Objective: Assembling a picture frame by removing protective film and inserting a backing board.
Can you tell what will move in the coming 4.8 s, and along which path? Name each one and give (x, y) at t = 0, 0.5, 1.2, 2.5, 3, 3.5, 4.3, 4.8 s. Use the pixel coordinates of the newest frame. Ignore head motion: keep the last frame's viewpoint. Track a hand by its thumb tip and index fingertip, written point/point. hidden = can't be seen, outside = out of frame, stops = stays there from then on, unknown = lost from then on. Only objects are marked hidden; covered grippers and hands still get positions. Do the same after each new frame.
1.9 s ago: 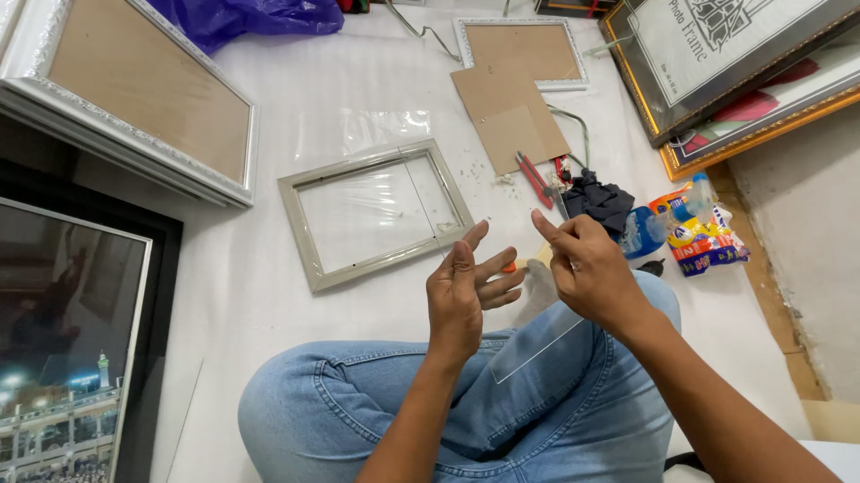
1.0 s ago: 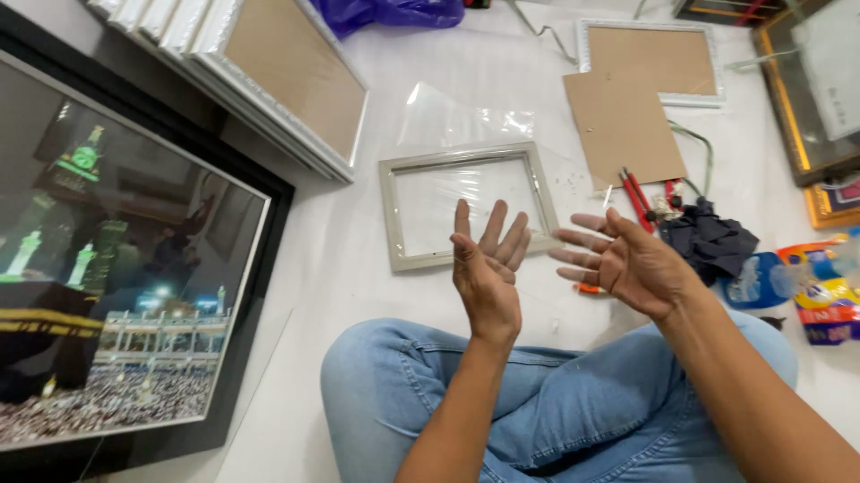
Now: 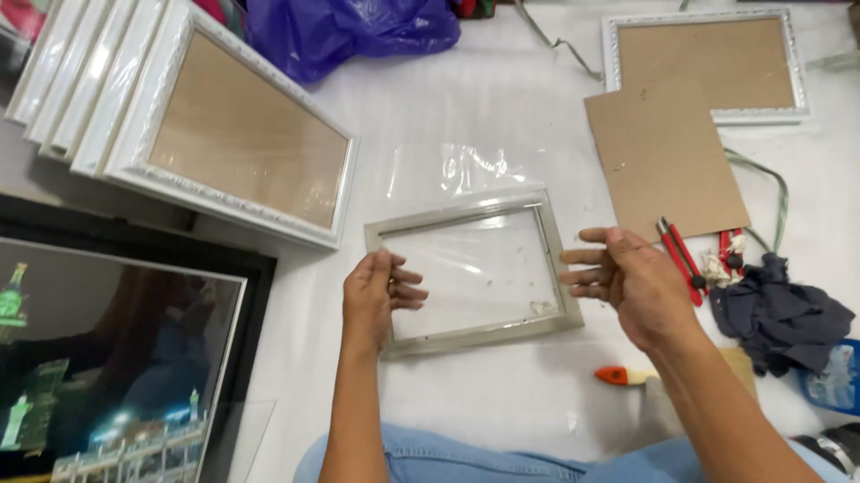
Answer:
clear glass pane: (504, 275) (498, 268) (501, 277) (511, 295) (507, 294) (504, 295) (507, 298) (477, 260)
left hand: (381, 251)/(401, 263) (375, 239)/(397, 259) (394, 241)/(414, 261) (428, 254)/(443, 275) (437, 258)/(450, 281) (434, 259)/(448, 282) (438, 259)/(450, 283) (362, 246)/(383, 260)
right hand: (615, 233)/(584, 236) (558, 264)/(617, 209) (507, 252)/(529, 201) (547, 243)/(550, 243) (552, 254)/(555, 256) (553, 256)/(558, 259) (556, 247)/(554, 256) (574, 226)/(577, 218)

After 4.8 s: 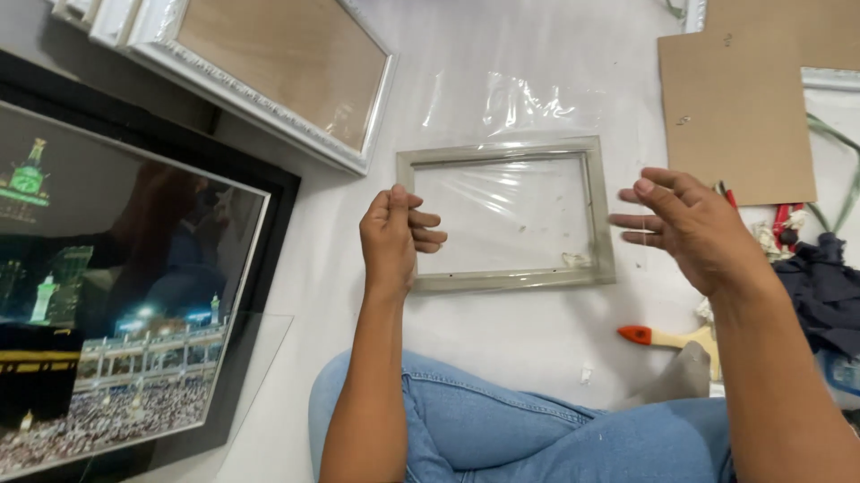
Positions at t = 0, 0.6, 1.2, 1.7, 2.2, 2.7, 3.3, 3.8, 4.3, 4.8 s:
clear glass pane: (524, 215) (492, 218) (496, 219) (497, 219) (501, 223) (505, 227) (501, 232) stops
left hand: (397, 186)/(417, 204) (381, 211)/(370, 210) (396, 223)/(384, 215) (396, 225)/(383, 214) (400, 238)/(390, 224) (418, 247)/(391, 236) stops
right hand: (644, 187)/(641, 178) (580, 201)/(577, 199) (574, 204)/(569, 198) (576, 205)/(572, 198) (579, 206)/(572, 200) (580, 215)/(580, 207) (585, 220)/(593, 212) (602, 241)/(590, 220) (593, 232)/(594, 212) (593, 240)/(607, 223)

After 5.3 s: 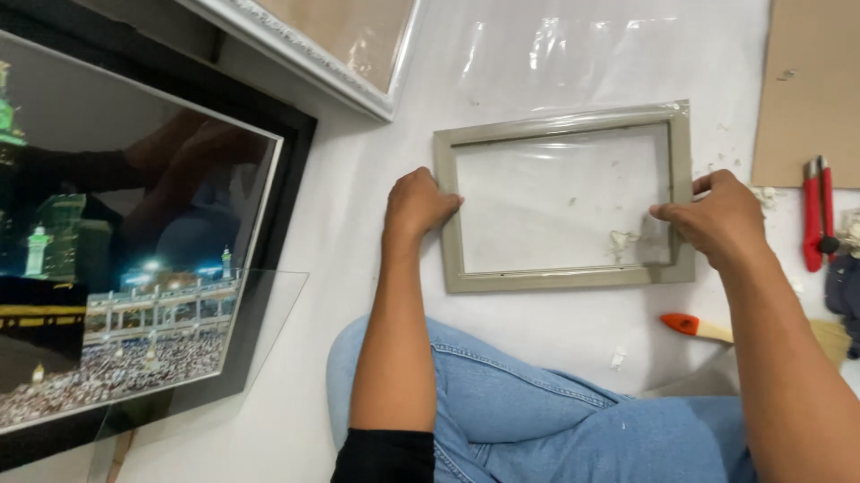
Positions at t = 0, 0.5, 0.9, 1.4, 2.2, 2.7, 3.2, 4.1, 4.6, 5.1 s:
grey-beige picture frame: (564, 199) (567, 199) (586, 195) (583, 199) (573, 235) (571, 226) (567, 227) (572, 220) stops
clear glass pane: (564, 200) (575, 193) (582, 193) (576, 196) (568, 233) (569, 224) (565, 226) (572, 221) stops
clear plastic film: (571, 60) (571, 60) (571, 60) (571, 60) (571, 60) (571, 60) (571, 60) (603, 118) (597, 214) (579, 204)
left hand: (456, 203)/(432, 195) (448, 202)/(441, 198) (468, 184)/(446, 188) (466, 189)/(442, 187) (460, 220)/(442, 213) (461, 214)/(440, 212) (459, 215)/(437, 206) (541, 90)/(544, 80) (542, 283)/(541, 266) (576, 290)/(566, 253)
right hand: (658, 212)/(695, 197) (652, 183)/(672, 182) (689, 179)/(677, 190) (668, 189)/(673, 181) (671, 228)/(693, 228) (678, 225)/(696, 219) (666, 223)/(690, 215) (750, 173)/(763, 157) (698, 202)/(699, 149) (675, 226)/(698, 258)

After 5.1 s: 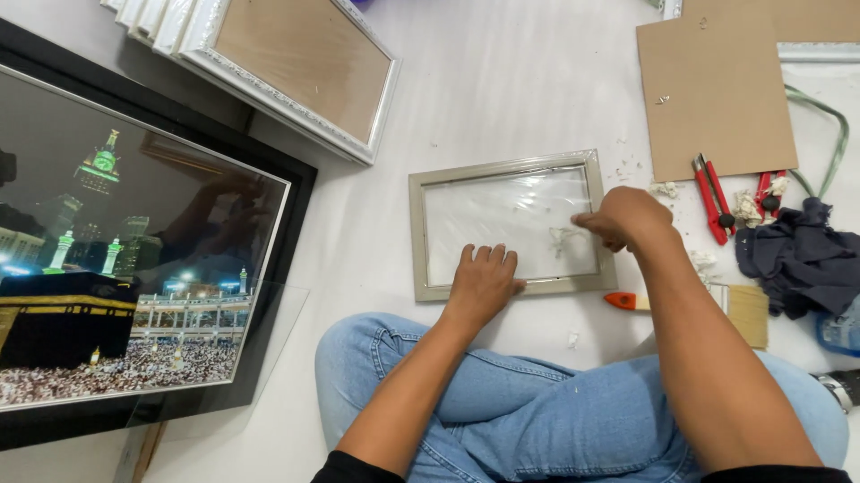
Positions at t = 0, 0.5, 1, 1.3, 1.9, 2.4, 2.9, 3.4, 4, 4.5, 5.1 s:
clear plastic film: (513, 215) (514, 209) (507, 182) (512, 168) (497, 108) (508, 105) (522, 106) (527, 116) (508, 221) (503, 229) (516, 217)
left hand: (522, 283)/(510, 254) (535, 256)/(503, 194) (497, 197)/(467, 164) (469, 190)/(470, 177) (433, 151)/(433, 148) (437, 121)/(397, 91) (436, 125)/(423, 106) (439, 122)/(436, 118) (435, 269)/(445, 271) (432, 276)/(439, 280) (511, 292)/(519, 258)
right hand: (580, 217)/(607, 241) (563, 183)/(566, 191) (583, 148)/(571, 154) (581, 144)/(582, 151) (577, 135)/(575, 136) (637, 127)/(620, 132) (665, 124)/(660, 119) (664, 118)/(664, 114) (580, 149)/(598, 170) (566, 240)/(575, 240) (639, 171)/(650, 174)

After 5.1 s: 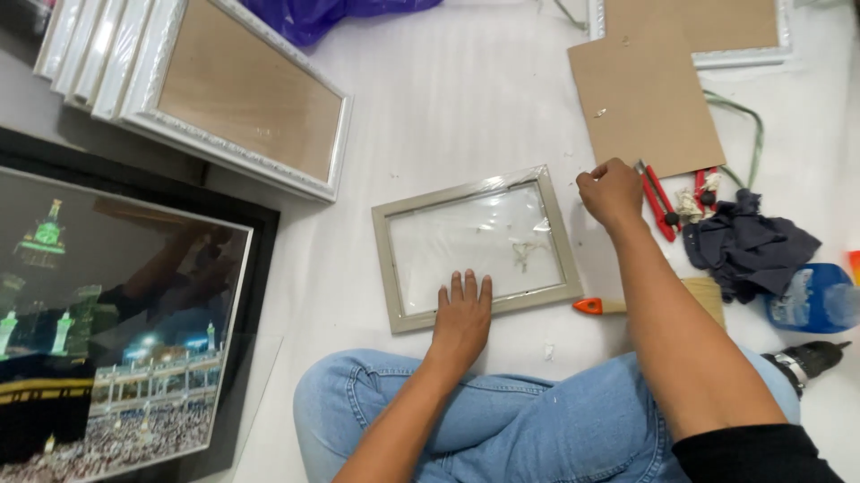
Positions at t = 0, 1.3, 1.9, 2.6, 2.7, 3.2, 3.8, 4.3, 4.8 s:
brown backing board: (645, 107) (735, 39) (604, 102) (499, 192) (472, 184) (583, 102) (493, 136) (501, 110) (446, 197)
left hand: (482, 312)/(485, 277) (491, 312)/(507, 274) (491, 309)/(503, 273) (475, 272)/(486, 268) (457, 267)/(468, 263) (527, 320)/(495, 260) (521, 359)/(508, 293) (513, 347)/(501, 287) (495, 333)/(492, 282)
right hand: (583, 180)/(595, 181) (742, 76)/(737, 71) (677, 25)/(668, 42) (536, 126)/(549, 111) (540, 147)/(563, 113) (644, 85)/(642, 78) (545, 116)/(525, 92) (572, 91)/(551, 66) (462, 167)/(436, 159)

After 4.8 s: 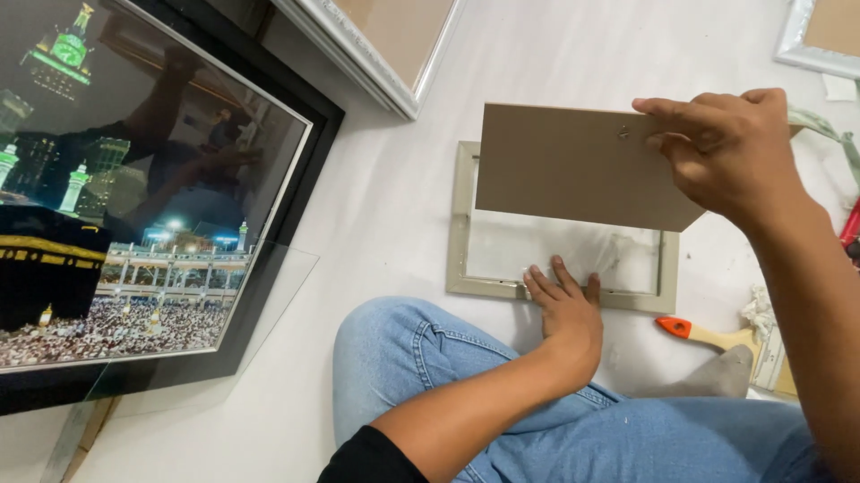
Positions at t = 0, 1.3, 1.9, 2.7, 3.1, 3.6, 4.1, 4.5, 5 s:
brown backing board: (605, 164) (578, 208) (566, 226) (583, 237) (584, 237) (585, 238) (591, 232) stops
left hand: (572, 329)/(590, 273) (594, 331)/(592, 285) (592, 299)/(580, 270) (504, 217)/(470, 198) (499, 219)/(467, 195) (498, 220)/(466, 194) (660, 279)/(598, 217) (687, 275)/(612, 201) (714, 275)/(628, 195)
right hand: (664, 137)/(639, 114) (604, 194)/(594, 146) (583, 211)/(581, 165) (691, 266)/(686, 240) (693, 270)/(678, 242) (686, 250)/(679, 238) (698, 250)/(688, 232) (670, 240)/(663, 239) (674, 234)/(675, 234)

